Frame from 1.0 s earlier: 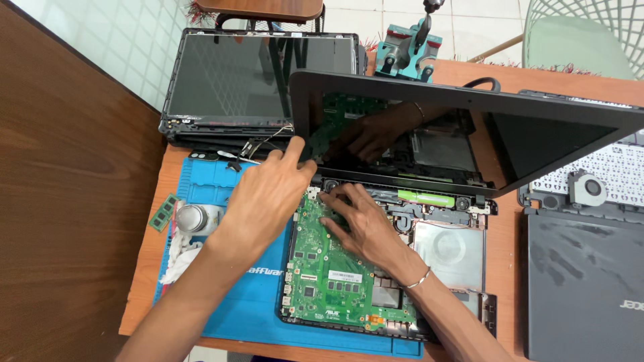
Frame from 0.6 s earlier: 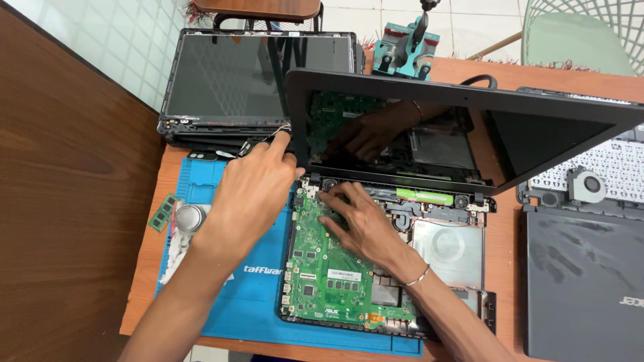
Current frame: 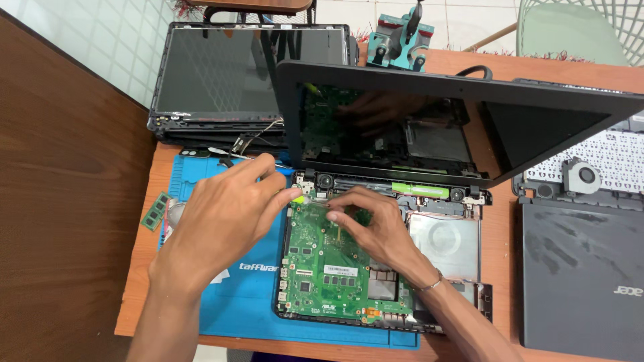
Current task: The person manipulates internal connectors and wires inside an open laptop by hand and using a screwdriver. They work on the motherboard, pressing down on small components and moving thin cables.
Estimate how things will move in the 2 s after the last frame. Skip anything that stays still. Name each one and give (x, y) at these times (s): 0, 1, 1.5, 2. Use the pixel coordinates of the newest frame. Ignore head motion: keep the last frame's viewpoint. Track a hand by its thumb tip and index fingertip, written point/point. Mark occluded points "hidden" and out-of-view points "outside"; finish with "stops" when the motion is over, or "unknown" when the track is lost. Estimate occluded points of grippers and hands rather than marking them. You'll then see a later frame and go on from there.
small screwdriver with yellow-green handle: (301, 200) (372, 221) (383, 222) (391, 223)
left hand: (294, 194)/(269, 199) (371, 228)/(358, 220) (377, 226)/(371, 223) (366, 225)/(376, 218)
right hand: (329, 218)/(331, 208) (397, 240)/(390, 226) (403, 241)/(390, 224) (403, 240)/(392, 225)

